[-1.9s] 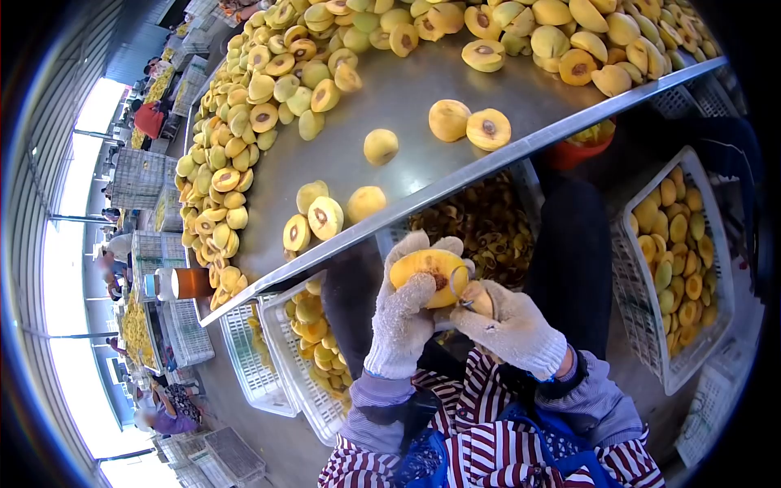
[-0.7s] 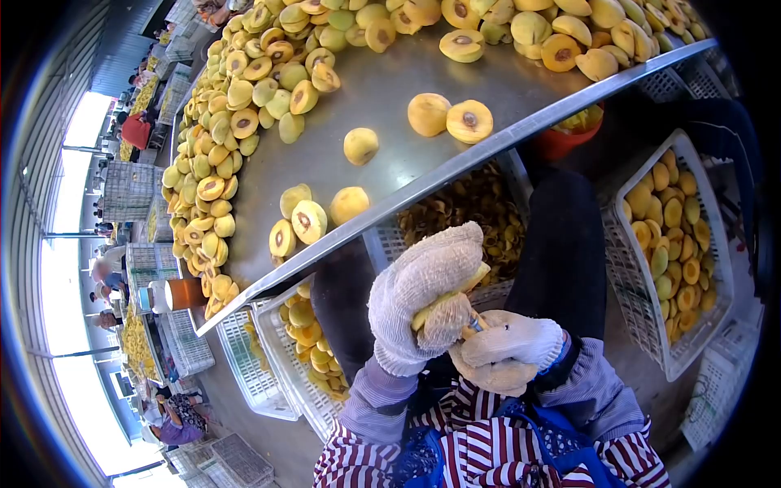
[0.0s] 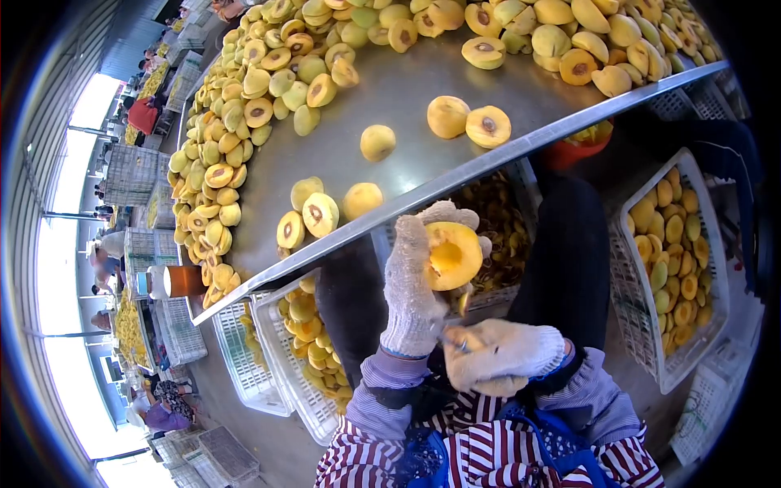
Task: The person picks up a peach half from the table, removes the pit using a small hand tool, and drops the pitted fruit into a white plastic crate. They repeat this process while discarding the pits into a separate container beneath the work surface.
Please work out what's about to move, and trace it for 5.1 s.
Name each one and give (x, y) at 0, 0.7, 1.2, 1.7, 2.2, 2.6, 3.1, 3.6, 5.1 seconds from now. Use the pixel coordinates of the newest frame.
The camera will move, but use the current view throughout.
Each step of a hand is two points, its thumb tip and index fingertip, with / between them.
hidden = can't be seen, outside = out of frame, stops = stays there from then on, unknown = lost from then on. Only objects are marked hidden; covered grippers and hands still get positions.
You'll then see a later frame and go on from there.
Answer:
pitting tool with metal loop and wooden handle: (459, 338) (469, 298) (490, 316) (458, 316) (448, 304) (441, 301) (454, 292) (484, 276) (489, 309)
yellow peach half: (450, 255) (467, 261) (425, 269) (385, 275) hidden hidden hidden hidden hidden
yellow peach half: (320, 213) (320, 213) (320, 213) (320, 213) (320, 210) (343, 215) (441, 263) (415, 278) (484, 275)
left hand: (402, 221)/(452, 212) (423, 252)/(452, 221) (486, 277)/(486, 245) (331, 247)/(379, 228) (326, 217)/(298, 195) (348, 213)/(337, 189) (410, 255)/(422, 220) (417, 276)/(419, 244) (486, 293)/(491, 239)
right hand: (448, 373)/(466, 383) (446, 318)/(455, 331) (485, 328)/(472, 361) (449, 346)/(462, 360) (431, 325)/(432, 309) (421, 325)/(424, 314) (434, 313)/(442, 299) (460, 298)/(460, 288) (490, 323)/(485, 352)

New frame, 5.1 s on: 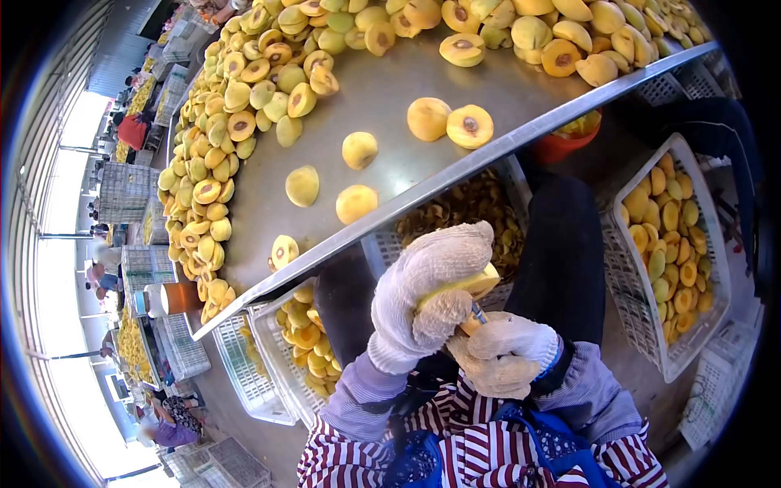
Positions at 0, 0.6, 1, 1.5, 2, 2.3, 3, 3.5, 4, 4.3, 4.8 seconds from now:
pitting tool with metal loop and wooden handle: (475, 318) (471, 297) (475, 296) (447, 301) (447, 297) (454, 290) (467, 305) (482, 323) (484, 307) (455, 303) (471, 281)
yellow peach half: (465, 287) (470, 271) (442, 260) hidden hidden hidden hidden hidden hidden hidden hidden
yellow peach half: (356, 204) (356, 204) (356, 204) (356, 204) (343, 174) (408, 244) (463, 273) (471, 289) (307, 287) hidden hidden
yellow peach half: (359, 150) (359, 150) (359, 150) (359, 150) (359, 150) (359, 150) (359, 150) (359, 150) (359, 150) (359, 150) (411, 209)
left hand: (466, 308)/(473, 248) (429, 228)/(473, 219) (395, 224)/(446, 213) (292, 284)/(280, 270) (360, 179)/(332, 161) (350, 214)/(418, 198) (450, 242)/(463, 226) (491, 291)/(480, 245) (285, 261)/(298, 251) (351, 193)/(332, 171) (364, 175)/(412, 162)
right hand: (476, 333)/(473, 362) (475, 317)/(481, 347) (476, 326)/(480, 352) (435, 331)/(454, 345) (432, 323)/(434, 323) (434, 315)/(431, 305) (444, 330)/(450, 339) (470, 348)/(482, 371) (477, 340)/(490, 358) (444, 335)/(464, 348) (449, 307)/(445, 302)

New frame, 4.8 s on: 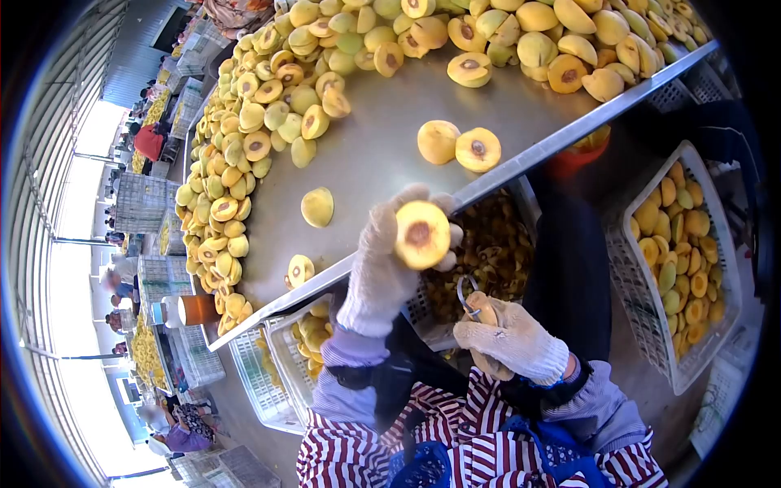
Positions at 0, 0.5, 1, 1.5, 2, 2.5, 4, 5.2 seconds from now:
pitting tool with metal loop and wooden handle: (477, 304) (479, 322) (486, 332) (460, 342) (464, 314) (457, 316) (465, 317) (487, 336)
yellow peach half: (421, 234) (473, 293) (491, 305) (445, 293) hidden hidden hidden hidden
greenish-yellow peach half: (317, 206) (317, 206) (317, 206) (317, 206) (317, 206) (335, 203) (439, 292) (498, 311)
left hand: (374, 207)/(421, 189) (453, 270)/(479, 246) (477, 258)/(516, 270) (407, 256)/(451, 254) (299, 296)/(285, 282) (300, 191)/(325, 178) (406, 287)/(425, 253) (458, 293)/(499, 260)
right hand: (455, 330)/(452, 323) (453, 338)/(458, 345) (477, 356)/(495, 382) (454, 373)/(474, 391) (452, 345)/(467, 360) (441, 344)/(452, 351) (444, 339)/(450, 336) (494, 351)/(477, 376)

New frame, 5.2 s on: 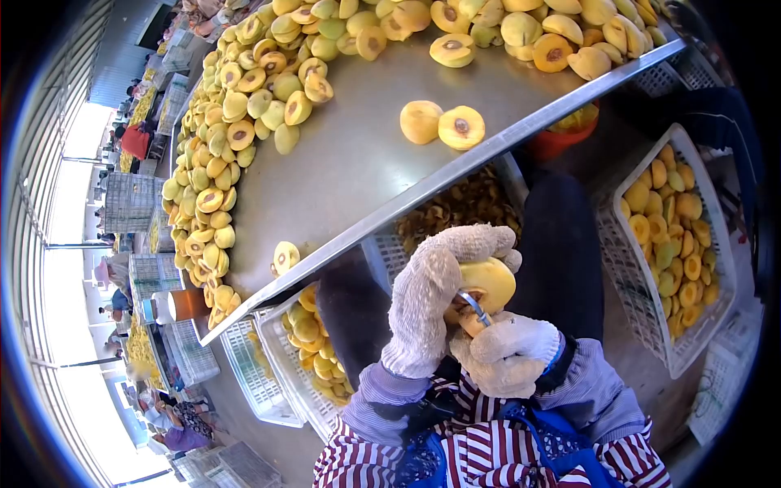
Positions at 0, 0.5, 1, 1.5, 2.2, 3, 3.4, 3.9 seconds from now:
pitting tool with metal loop and wooden handle: (475, 315) (475, 351) (439, 299) (430, 311) (445, 299) (448, 296) (448, 298) (454, 299)
greenish-yellow peach half: (484, 287) (412, 263) hidden hidden hidden hidden hidden hidden
yellow peach half: (286, 256) (286, 256) (286, 256) (301, 241) (361, 262) (422, 269) (426, 281) (443, 271)
left hand: (439, 265)/(483, 234) (372, 232)/(417, 208) (274, 277)/(263, 269) (305, 244)/(284, 234) (374, 254)/(360, 228) (382, 272)/(403, 224) (386, 269)/(419, 232) (425, 238)/(445, 225)
right hand: (482, 331)/(466, 358) (462, 369)/(455, 377) (427, 326)/(441, 342) (413, 334)/(426, 336) (433, 321)/(452, 312) (427, 323)/(434, 318) (432, 322)/(438, 318) (433, 312)/(446, 320)

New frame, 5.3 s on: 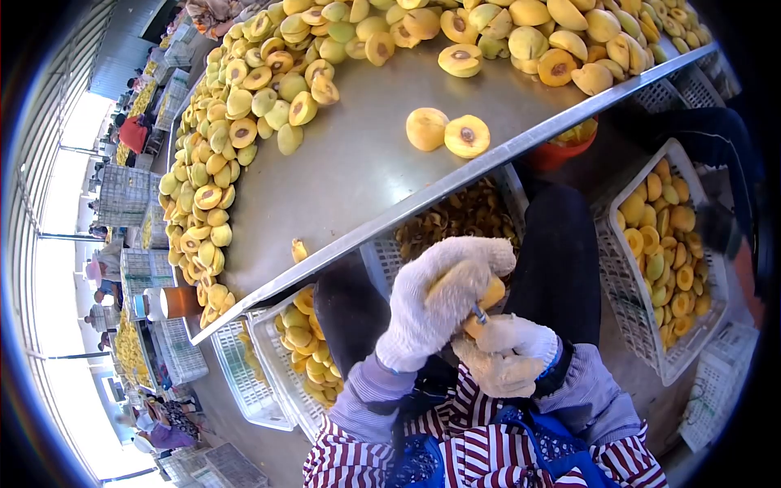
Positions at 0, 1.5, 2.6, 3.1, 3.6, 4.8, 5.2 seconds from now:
pitting tool with metal loop and wooden handle: (476, 320) (498, 313) (440, 295) (471, 210) (483, 207) (449, 244) (440, 249)
yellow peach half: (478, 290) (385, 285) hidden hidden hidden hidden hidden
left hand: (490, 280)/(488, 248) (338, 253)/(388, 237) (331, 230)/(331, 227) (341, 239)/(356, 237) (426, 227)/(415, 190) (411, 240)/(401, 218) (418, 238)/(402, 201)
right hand: (493, 329)/(491, 368) (509, 331)/(530, 363) (451, 307)/(450, 341) (476, 228)/(481, 255) (479, 231)/(482, 258) (439, 249)/(453, 272) (432, 258)/(449, 282)

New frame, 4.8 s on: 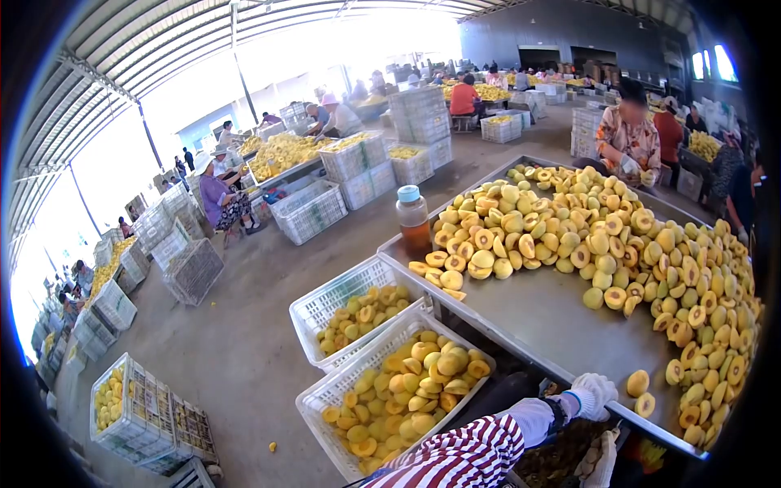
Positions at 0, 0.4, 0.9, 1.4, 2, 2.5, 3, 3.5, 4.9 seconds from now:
pitting tool with metal loop and wooden handle: (615, 432) (613, 429) (618, 434) (618, 433) (620, 437) (624, 442) (628, 440) (631, 450) (630, 453)
yellow peach half with pit: (644, 405) (644, 405) (644, 405) (644, 405) (644, 405) (644, 405) (637, 389) hidden hidden
bunch of peach halves: hidden hidden hidden hidden hidden (702, 405) (702, 405) (708, 405) (648, 375)
left hand: (603, 415)/(607, 404) (598, 418)/(612, 398) (599, 419)/(611, 400) (598, 421)/(610, 400) (599, 423)/(613, 396) (634, 403)/(639, 389) (648, 387)/(658, 381) unknown
right hand: (609, 430)/(600, 443) (606, 430)/(598, 445) (610, 433)/(601, 446) (610, 433)/(601, 447) (611, 438)/(601, 449) (614, 443)/(606, 453) (623, 440)/(611, 448) (629, 448)/(616, 456) (622, 452)/(614, 461)

